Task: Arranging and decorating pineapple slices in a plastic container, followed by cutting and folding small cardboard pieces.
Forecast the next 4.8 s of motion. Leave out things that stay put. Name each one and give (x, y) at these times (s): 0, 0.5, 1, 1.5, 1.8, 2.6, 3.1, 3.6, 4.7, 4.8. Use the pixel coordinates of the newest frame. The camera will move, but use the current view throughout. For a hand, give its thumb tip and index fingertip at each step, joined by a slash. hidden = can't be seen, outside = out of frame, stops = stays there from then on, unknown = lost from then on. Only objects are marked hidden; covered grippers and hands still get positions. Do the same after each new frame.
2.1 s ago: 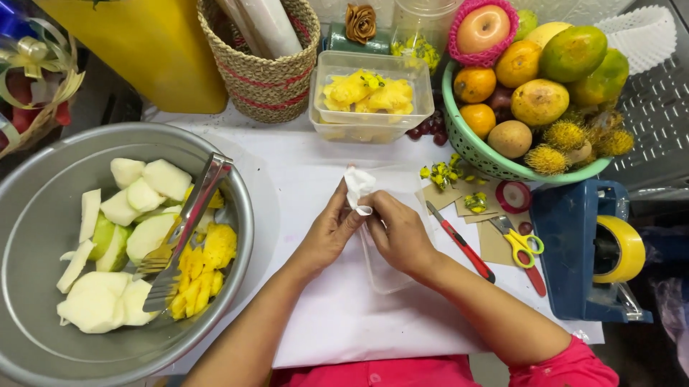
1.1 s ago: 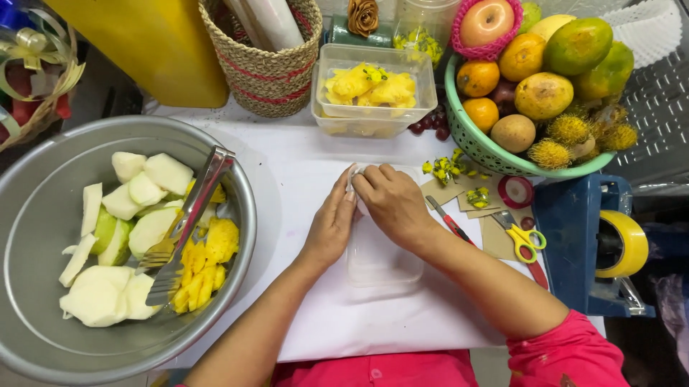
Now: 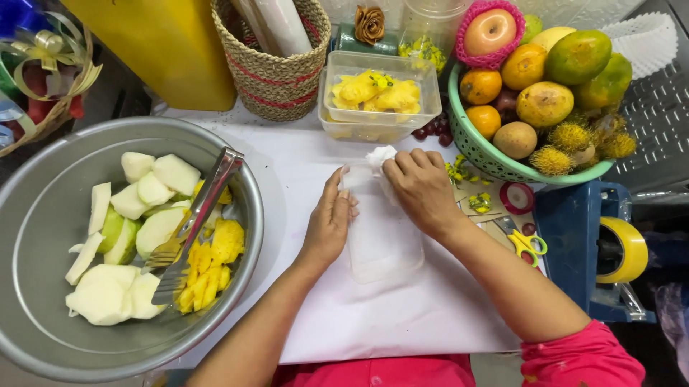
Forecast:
empty clear plastic container: (382, 224) (378, 222) (378, 218) (395, 241) (388, 237) (380, 215) (395, 237) (382, 216) (366, 170) (369, 165)
crumpled white tissue: (380, 159) (377, 247) (388, 253) (385, 172) (379, 172) (408, 183) (405, 185) (430, 202) (402, 193) (382, 197)
left hand: (343, 194)/(346, 169) (340, 193)/(343, 169) (335, 190)/(336, 163) (362, 203)/(370, 171) (351, 197)/(359, 166) (335, 190)/(338, 163) (360, 188)/(369, 188) (337, 177)/(345, 174) (310, 181)/(316, 170) (319, 186)/(320, 172)
right hand: (394, 167)/(396, 174) (401, 261)/(393, 262) (411, 263)/(400, 271) (404, 169)/(388, 169) (391, 171)/(371, 172) (415, 191)/(407, 190) (407, 199)/(394, 179) (426, 218)/(417, 201) (443, 192)/(401, 175) (447, 197)/(383, 184)

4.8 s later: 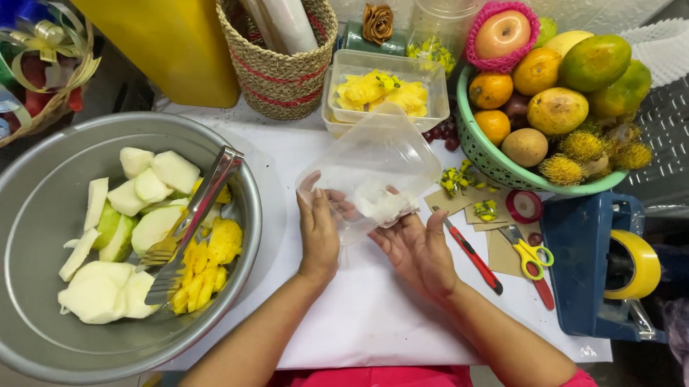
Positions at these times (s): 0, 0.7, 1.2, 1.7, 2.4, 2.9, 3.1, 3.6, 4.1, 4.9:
empty clear plastic container: (369, 170) (403, 203) (413, 229) (398, 234) (386, 229) (387, 215) (384, 229) (400, 213) (382, 225) (382, 226)
crumpled white tissue: (381, 203) (400, 233) (393, 220) (415, 225) (365, 188) (424, 170) (381, 202) (356, 258) (388, 209) (387, 251)
left hand: (316, 190)/(319, 175) (345, 196)/(360, 181) (359, 201)/(370, 188) (349, 201)/(359, 184) (357, 208)/(358, 178) (346, 202)/(351, 178) (344, 196)/(355, 178) (345, 198)/(354, 187) (339, 187)/(350, 185) (338, 187)/(354, 187)
right hand: (448, 207)/(383, 190) (390, 216)/(379, 207) (383, 217)/(381, 218) (412, 233)/(403, 217) (390, 194)/(370, 187) (436, 176)/(427, 169) (394, 202)/(390, 188) (365, 254)/(351, 250) (407, 205)/(400, 207) (400, 256)/(405, 253)

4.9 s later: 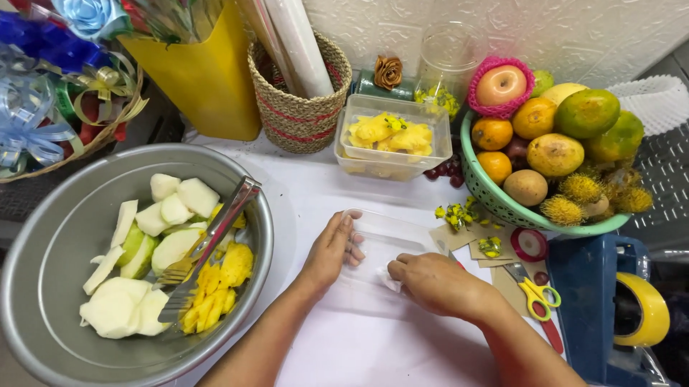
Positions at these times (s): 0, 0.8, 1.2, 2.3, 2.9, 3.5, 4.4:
empty clear plastic container: (388, 256) (399, 249) (388, 246) (391, 266) (391, 237) (376, 236) (370, 242)
crumpled white tissue: (391, 279) (354, 277) (391, 270) (483, 245) stops
left hand: (346, 217)/(362, 217) (353, 222)/(363, 218) (341, 212)/(351, 206) (353, 224)/(362, 209) (334, 206)/(344, 194) (350, 218)/(339, 189) (344, 214)/(339, 194)
right hand: (404, 287)/(410, 285) (359, 281)/(348, 280) (410, 271)/(401, 273) (489, 241)/(488, 217) (425, 229)/(420, 216) (452, 238)/(451, 185) (522, 271)/(502, 218)

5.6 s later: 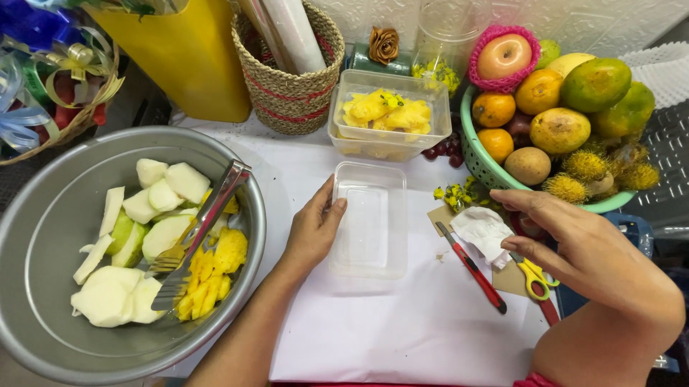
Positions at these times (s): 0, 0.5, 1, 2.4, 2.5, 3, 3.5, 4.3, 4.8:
empty clear plastic container: (368, 223) (366, 225) (361, 231) (365, 236) (364, 237) (359, 237) stops
crumpled white tissue: (483, 233) (483, 233) (483, 233) (470, 246) (473, 249) (412, 200) (437, 178) stops
left hand: (342, 200)/(333, 174) (339, 204)/(329, 178) (336, 206)/(328, 183) (336, 209)/(334, 180) (335, 208)/(335, 180) stops
right hand: (509, 244)/(494, 195) (506, 241)/(495, 192) (430, 260)/(423, 230) (494, 258)/(485, 249) (500, 254)/(492, 247) (434, 201)/(431, 198) (451, 185)/(452, 184) (511, 297)/(511, 274) (509, 290)/(510, 270)

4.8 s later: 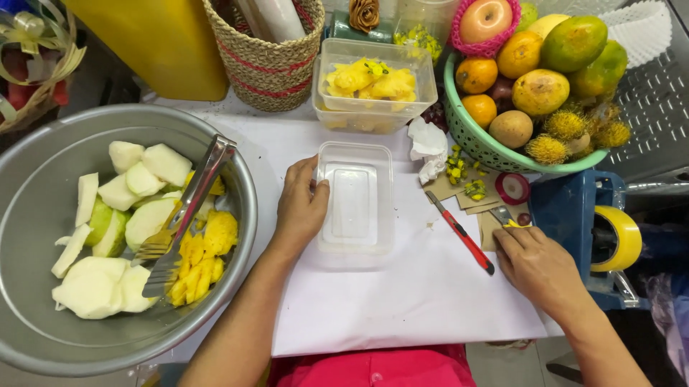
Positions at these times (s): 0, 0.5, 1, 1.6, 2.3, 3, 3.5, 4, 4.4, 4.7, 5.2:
empty clear plastic container: (355, 201) (352, 201) (353, 200) (358, 200) (335, 157) stops
red utility knife: (461, 233) (461, 233) (461, 233) (461, 233) (461, 233) (461, 233) (449, 214) (481, 203) (428, 207) (420, 213) (424, 212)
large brown cardboard piece: (488, 230) (488, 230) (508, 230) (540, 232) (553, 202) (395, 184) (363, 164) (371, 174) (381, 186) (377, 189) (373, 179)
left hand: (322, 184)/(320, 158) (320, 184)/(320, 157) (322, 184)/(321, 157) (324, 184)/(318, 156) (329, 180)/(314, 145) (360, 203)/(369, 197) (340, 188)/(349, 172) (341, 188)/(355, 177) (344, 191)/(362, 187) (347, 193)/(365, 191) (338, 188)/(356, 183)
right hand: (498, 250)/(498, 231) (499, 251)/(492, 231) (514, 247)/(511, 221) (566, 225)/(561, 224) (571, 223)/(570, 219) (482, 200)/(479, 186) (458, 231)/(461, 220) (481, 196)/(473, 193) (442, 208)/(417, 205) (429, 214)/(419, 228) (429, 214)/(407, 213)

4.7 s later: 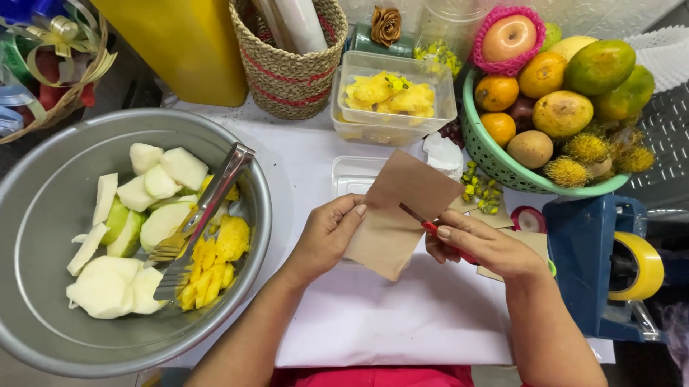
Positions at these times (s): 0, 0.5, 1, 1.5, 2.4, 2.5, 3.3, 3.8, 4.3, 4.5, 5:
red utility knife: (434, 230) (438, 229) (427, 242) (427, 225) hidden hidden (410, 215) (410, 215) (411, 215) (411, 216) (447, 215)
large brown cardboard piece: (401, 214) (391, 204) (401, 217) (398, 214) (376, 199) (373, 199) (366, 200) (363, 201) (362, 199) (361, 200) (383, 219)
left hand: (361, 207)/(379, 205) (352, 201)/(370, 196) (361, 209)/(379, 208) (360, 201)/(373, 184) (362, 198)/(389, 182) (353, 203)/(384, 188) (354, 194)/(378, 190) (359, 201)/(376, 194) (353, 203)/(359, 220) (354, 205)/(363, 209) (370, 222)/(382, 228)
right hand: (443, 232)/(432, 246) (443, 232)/(420, 229) (439, 239)/(419, 248) (440, 228)/(418, 231) (428, 218)/(403, 190) (430, 217)/(401, 192) (418, 223)/(404, 191) (417, 222)/(401, 193) (424, 225)/(409, 197) (424, 228)/(405, 199) (438, 225)/(433, 216)

